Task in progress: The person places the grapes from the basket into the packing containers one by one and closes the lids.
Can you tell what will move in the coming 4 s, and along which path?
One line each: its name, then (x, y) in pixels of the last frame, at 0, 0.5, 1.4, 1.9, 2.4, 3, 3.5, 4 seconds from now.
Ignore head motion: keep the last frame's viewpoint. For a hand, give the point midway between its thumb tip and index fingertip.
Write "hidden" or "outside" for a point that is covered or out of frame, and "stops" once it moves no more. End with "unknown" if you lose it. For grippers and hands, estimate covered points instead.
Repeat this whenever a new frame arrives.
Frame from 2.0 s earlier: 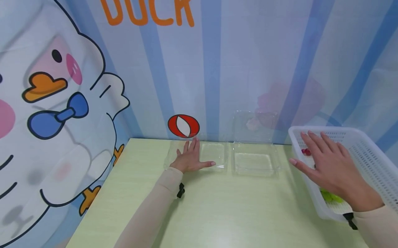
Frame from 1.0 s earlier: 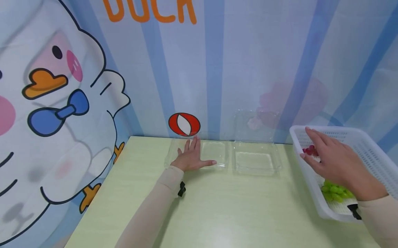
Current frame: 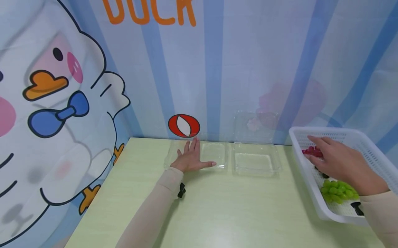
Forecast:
bunch of black grapes: (323, 174) (323, 174) (323, 174) (323, 174) (323, 174) (323, 174) (323, 174) (330, 168)
right hand: (299, 147) (302, 149) (308, 153) (312, 156) (318, 160) (319, 164) stops

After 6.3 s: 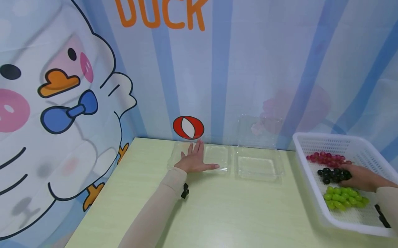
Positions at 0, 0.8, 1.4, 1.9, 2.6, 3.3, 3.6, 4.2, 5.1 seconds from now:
bunch of black grapes: (335, 175) (335, 176) (337, 176) (338, 175) (339, 173) (340, 170) (340, 169) (343, 167) (343, 163)
right hand: (328, 172) (327, 173) (328, 172) (329, 172) (329, 169) (329, 167) (329, 165) (332, 164) (333, 161)

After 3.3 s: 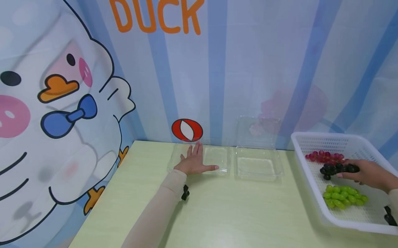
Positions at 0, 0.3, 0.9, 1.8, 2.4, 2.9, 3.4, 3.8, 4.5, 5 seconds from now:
bunch of black grapes: (339, 169) (339, 167) (342, 165) (342, 162) (342, 157) (341, 151) (340, 149) (340, 148) (332, 147) (327, 147)
right hand: (329, 165) (328, 164) (331, 163) (332, 160) (332, 155) (332, 150) (332, 148) (331, 147) (324, 145) (317, 145)

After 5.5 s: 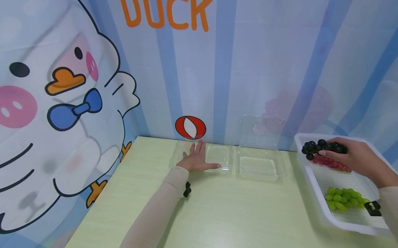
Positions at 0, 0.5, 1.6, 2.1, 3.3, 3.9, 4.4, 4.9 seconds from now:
bunch of black grapes: (323, 147) (315, 145) (285, 145) (277, 145) (252, 145) (244, 147) (235, 150) (226, 150)
right hand: (312, 145) (304, 142) (277, 143) (269, 144) (247, 144) (239, 147) (232, 149) (225, 150)

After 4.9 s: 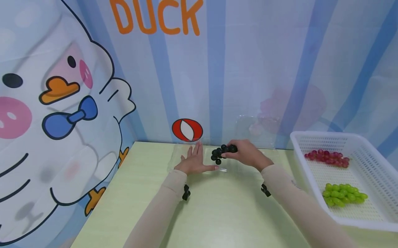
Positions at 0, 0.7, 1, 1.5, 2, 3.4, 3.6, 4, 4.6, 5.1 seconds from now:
bunch of black grapes: (223, 151) (218, 150) (215, 149) (213, 147) (211, 150) (210, 153) stops
right hand: (222, 151) (218, 151) (216, 151) (215, 150) (212, 151) (208, 157) (208, 157) (209, 153) (208, 156) (208, 158)

